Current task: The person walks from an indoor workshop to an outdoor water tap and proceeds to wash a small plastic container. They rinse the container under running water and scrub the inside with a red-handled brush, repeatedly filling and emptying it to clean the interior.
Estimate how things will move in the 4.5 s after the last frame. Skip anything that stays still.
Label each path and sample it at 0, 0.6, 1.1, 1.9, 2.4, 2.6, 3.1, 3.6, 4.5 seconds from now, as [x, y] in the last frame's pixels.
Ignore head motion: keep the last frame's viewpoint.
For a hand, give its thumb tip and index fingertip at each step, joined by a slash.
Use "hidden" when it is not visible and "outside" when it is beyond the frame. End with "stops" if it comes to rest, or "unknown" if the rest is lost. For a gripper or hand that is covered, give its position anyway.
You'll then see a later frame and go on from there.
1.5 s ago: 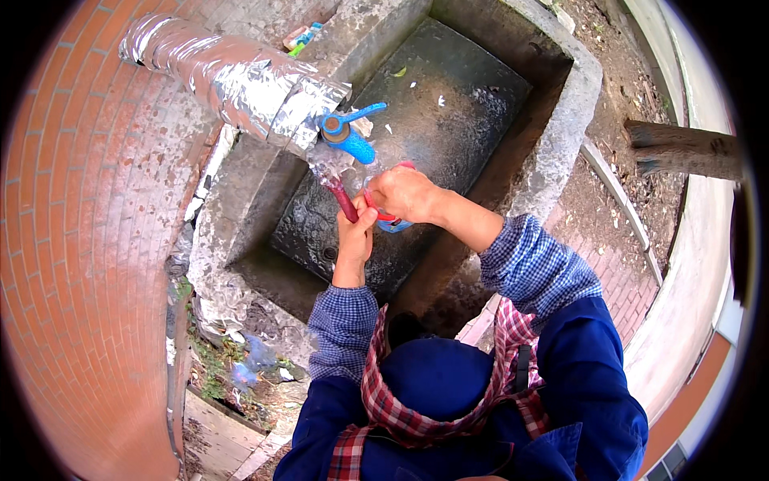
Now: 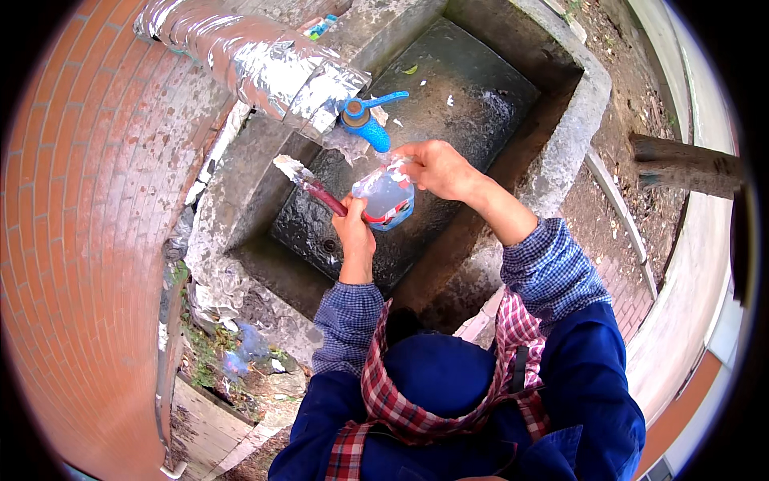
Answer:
red-handled brush: [312, 186] [332, 174] [332, 172] [332, 174] [324, 184] [325, 184] [329, 176] [339, 172] [320, 182]
small clear plastic container with red and blue trim: [384, 198] [398, 198] [398, 200] [398, 199] [398, 200] [399, 201] [403, 201] [408, 206] [391, 196]
left hand: [359, 199]/[358, 200] [379, 195]/[378, 193] [388, 195]/[381, 190] [387, 193]/[382, 178] [385, 193]/[375, 200] [385, 196]/[372, 209] [385, 200]/[371, 209] [386, 205]/[373, 208] [382, 193]/[374, 191]
right hand: [408, 169]/[395, 164] [383, 184]/[383, 174] [384, 181]/[386, 173] [391, 184]/[397, 181] [387, 182]/[392, 183] [392, 186]/[398, 185] [406, 193]/[407, 190] [420, 196]/[419, 193] [383, 175]/[390, 180]

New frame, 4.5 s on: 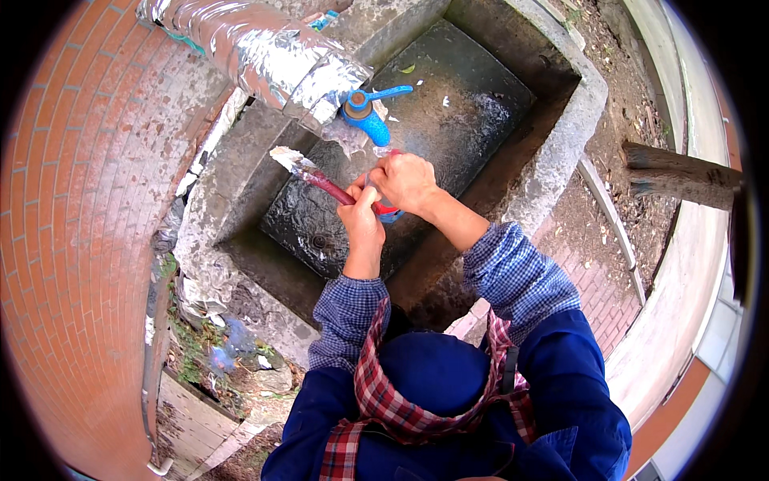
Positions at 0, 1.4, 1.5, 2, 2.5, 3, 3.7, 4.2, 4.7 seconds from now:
left hand: [376, 190]/[368, 188] [377, 191]/[371, 194] [376, 191]/[365, 202] [372, 190]/[364, 200] [376, 186]/[364, 195] [375, 189]/[360, 205] [385, 190]/[373, 172] [377, 191]/[361, 206] [380, 189]/[368, 202]
right hand: [377, 172]/[384, 177] [383, 172]/[394, 174] [383, 171]/[393, 178] [381, 170]/[383, 169] [377, 166]/[382, 169] [381, 175]/[383, 183] [389, 163]/[396, 168] [384, 162]/[382, 171] [390, 163]/[395, 165]

